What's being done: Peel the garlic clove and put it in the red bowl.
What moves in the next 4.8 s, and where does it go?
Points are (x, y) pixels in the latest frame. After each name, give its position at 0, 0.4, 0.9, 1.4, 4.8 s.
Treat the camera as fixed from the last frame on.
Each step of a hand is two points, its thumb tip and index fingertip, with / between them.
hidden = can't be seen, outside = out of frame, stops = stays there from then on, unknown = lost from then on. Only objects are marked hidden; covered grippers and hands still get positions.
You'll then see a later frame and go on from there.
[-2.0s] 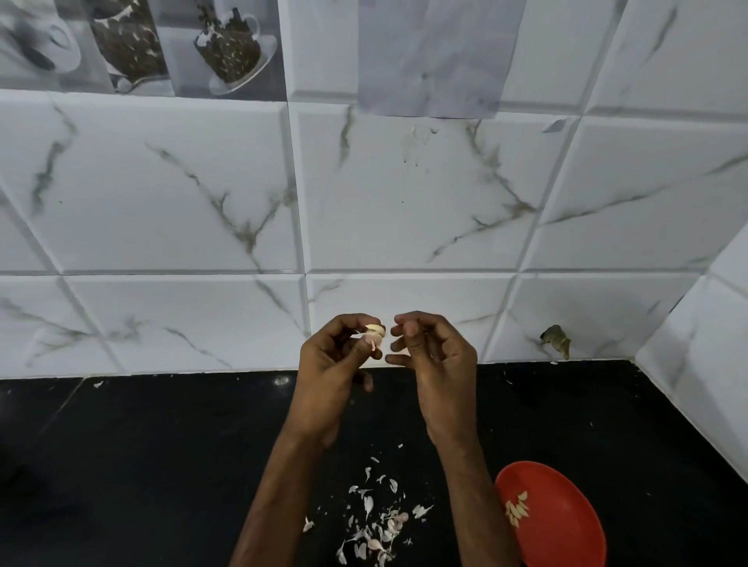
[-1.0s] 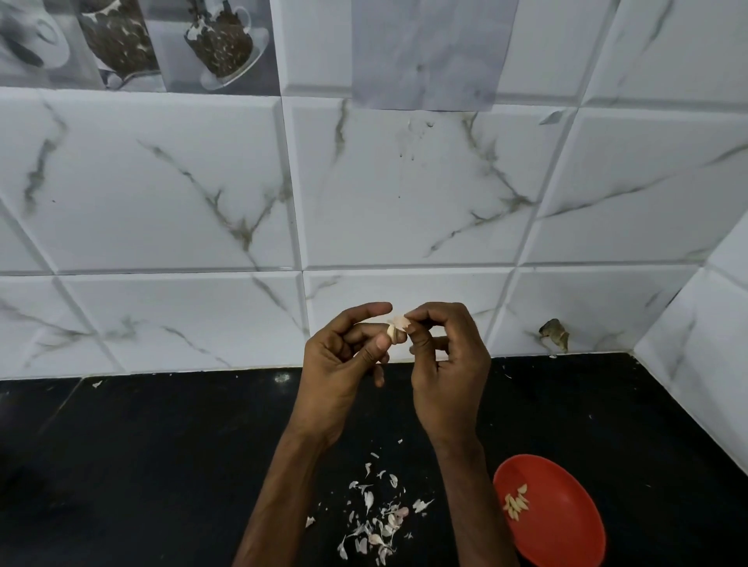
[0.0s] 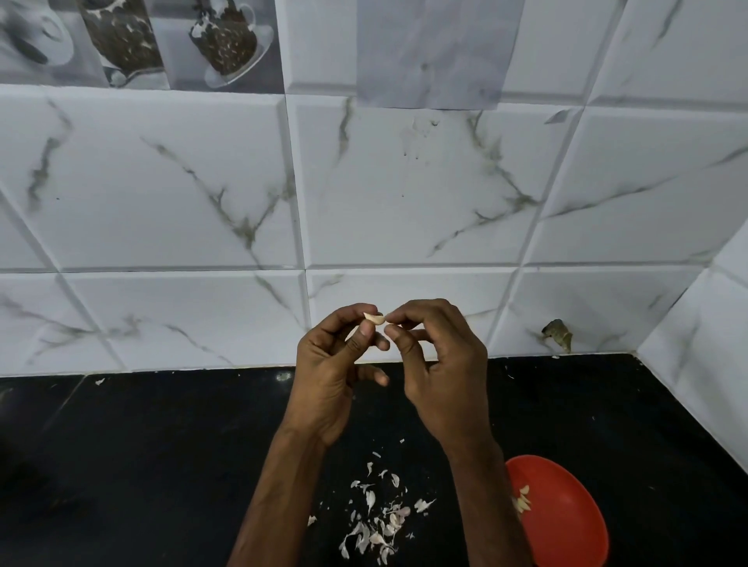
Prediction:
garlic clove: (374, 318) (381, 323) (385, 323) (386, 329) hidden
left hand: (372, 326)/(382, 316) (381, 331)/(385, 321) (383, 330)/(388, 318) (380, 333)/(387, 321) (511, 508)/(520, 499)

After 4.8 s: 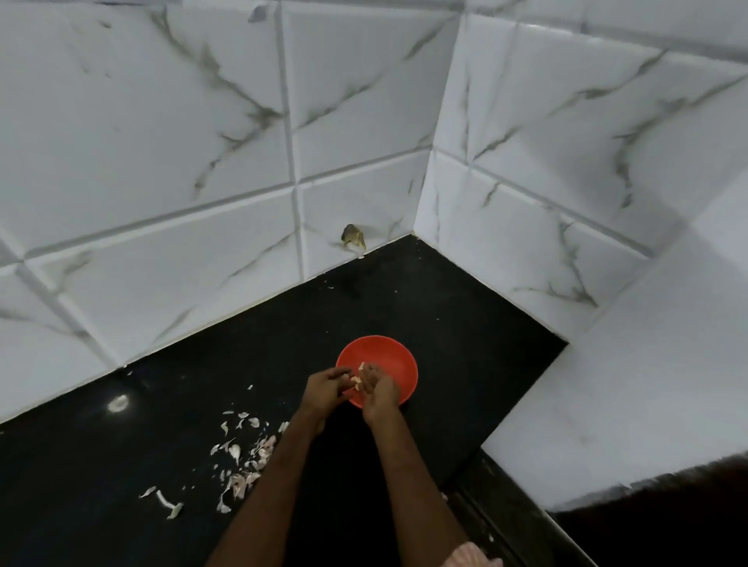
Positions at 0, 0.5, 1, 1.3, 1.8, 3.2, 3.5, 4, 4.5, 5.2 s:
garlic clove: hidden hidden hidden hidden (246, 443) (253, 422) (261, 423) (241, 427) (245, 422) (237, 416)
left hand: (348, 384)/(353, 374) (355, 384)/(363, 376) (258, 410)/(260, 407) (244, 470)/(241, 453) (243, 447)/(247, 441) (228, 444)/(230, 445) (232, 451)/(229, 445) (240, 426)/(245, 440) (242, 427)/(253, 431) (233, 418)/(245, 431)

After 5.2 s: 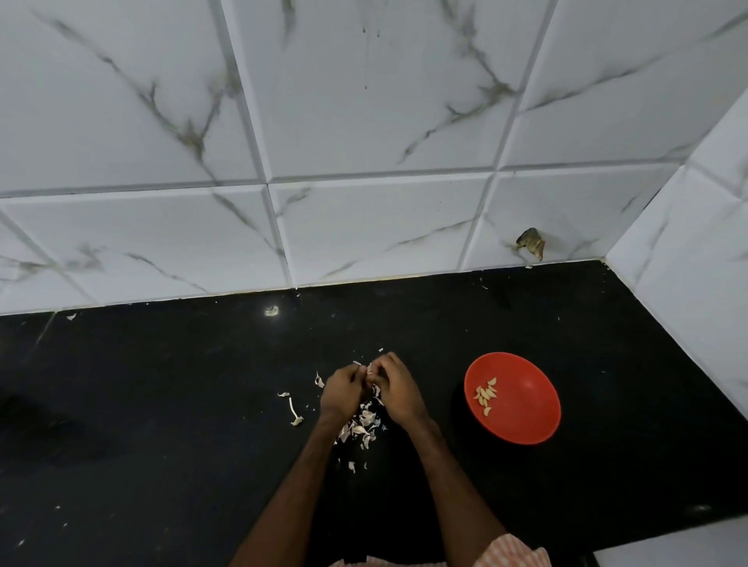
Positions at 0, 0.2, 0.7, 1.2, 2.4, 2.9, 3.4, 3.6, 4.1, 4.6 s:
garlic clove: (366, 371) (367, 370) (370, 370) (375, 361) (375, 357) (372, 360) (371, 350) (368, 349) (366, 348) (392, 346)
left hand: (362, 370)/(367, 387) (359, 369)/(365, 386) (368, 369)/(371, 389) (368, 363)/(365, 384) (376, 358)/(376, 364) (371, 365)/(374, 367) (370, 354)/(373, 364) (367, 353)/(369, 365) (367, 352)/(369, 363) (375, 356)/(378, 365)
right hand: (371, 376)/(371, 376) (377, 379)/(376, 372) (370, 371)/(373, 374) (376, 355)/(370, 377) (380, 353)/(375, 352) (377, 358)/(374, 359) (376, 352)/(372, 353) (372, 350)/(368, 350) (369, 350)/(366, 347) (396, 347)/(388, 346)

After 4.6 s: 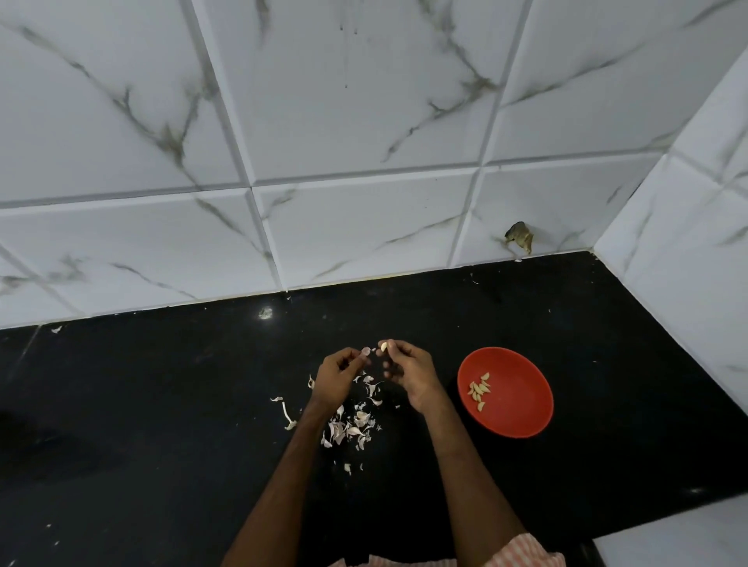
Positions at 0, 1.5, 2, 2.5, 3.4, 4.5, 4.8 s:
left hand: (366, 356)/(370, 365) (333, 402)/(332, 401) (353, 388)/(352, 389) (354, 385)/(351, 387) (352, 384)/(350, 399) stops
right hand: (387, 347)/(379, 346) (380, 402)/(373, 395) (378, 385)/(376, 380) (364, 378)/(359, 376) (355, 382)/(360, 383) (362, 382)/(360, 381) (364, 382)/(361, 383)

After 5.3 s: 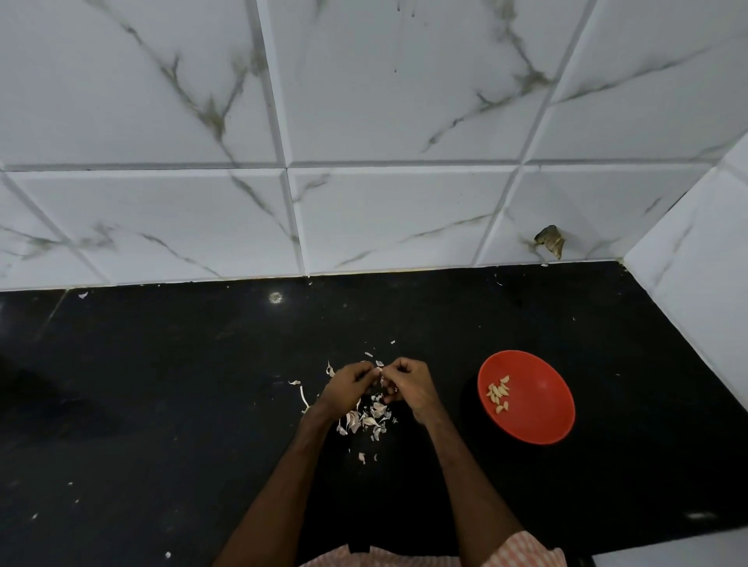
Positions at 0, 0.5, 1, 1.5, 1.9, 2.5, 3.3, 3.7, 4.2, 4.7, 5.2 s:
garlic clove: (381, 369) (376, 369) (374, 370) (378, 365) (377, 359) (374, 354) (378, 352) (372, 347) (370, 350) (370, 351) (374, 355)
left hand: (377, 372)/(373, 387) (374, 371)/(374, 378) (370, 368)/(367, 381) (374, 365)/(370, 382) (371, 359)/(374, 371) (370, 357)/(378, 368) (373, 356)/(381, 366) (367, 352)/(378, 361) (364, 350)/(375, 363) stops
right hand: (383, 373)/(384, 378) (380, 372)/(381, 377) (378, 372)/(377, 373) (382, 367)/(378, 369) (382, 360)/(378, 361) (379, 355)/(375, 357) (386, 347)/(381, 352) (379, 350)/(377, 352) (379, 352)/(374, 357) (372, 357)/(371, 364) (380, 355)/(376, 352)

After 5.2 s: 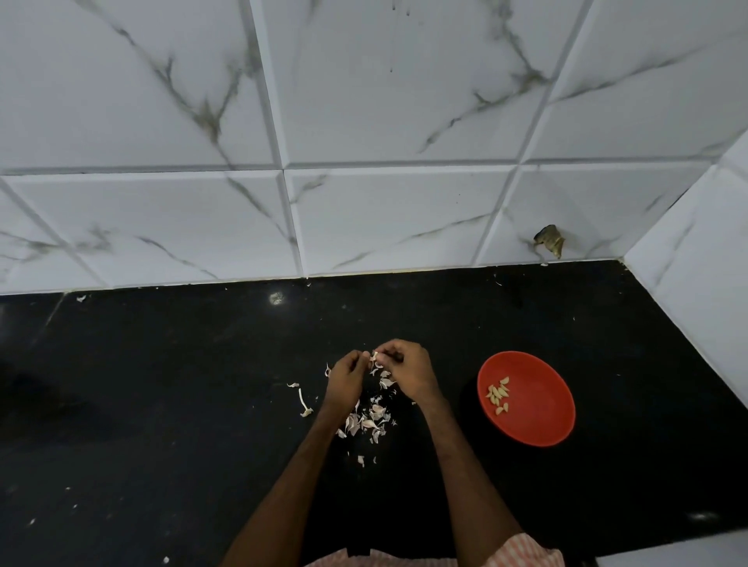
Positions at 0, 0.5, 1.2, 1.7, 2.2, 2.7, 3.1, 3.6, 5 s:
garlic clove: (373, 357) (374, 355) (376, 354) (374, 351) (371, 347) (375, 348) (378, 347) (487, 368) hidden
left hand: (366, 354)/(371, 369) (368, 353)/(373, 372) (371, 352)/(380, 368) (367, 349)/(381, 364) (364, 346)/(375, 363) (368, 344)/(375, 363) (370, 346)/(380, 361) (439, 374)/(438, 379) (345, 421)/(349, 409)
right hand: (379, 357)/(375, 354) (377, 360)/(376, 357) (378, 353)/(377, 346) (381, 350)/(379, 345) (371, 352)/(371, 349) (380, 346)/(373, 348) (381, 346)/(374, 349) (487, 370)/(484, 358) (376, 405)/(374, 404)

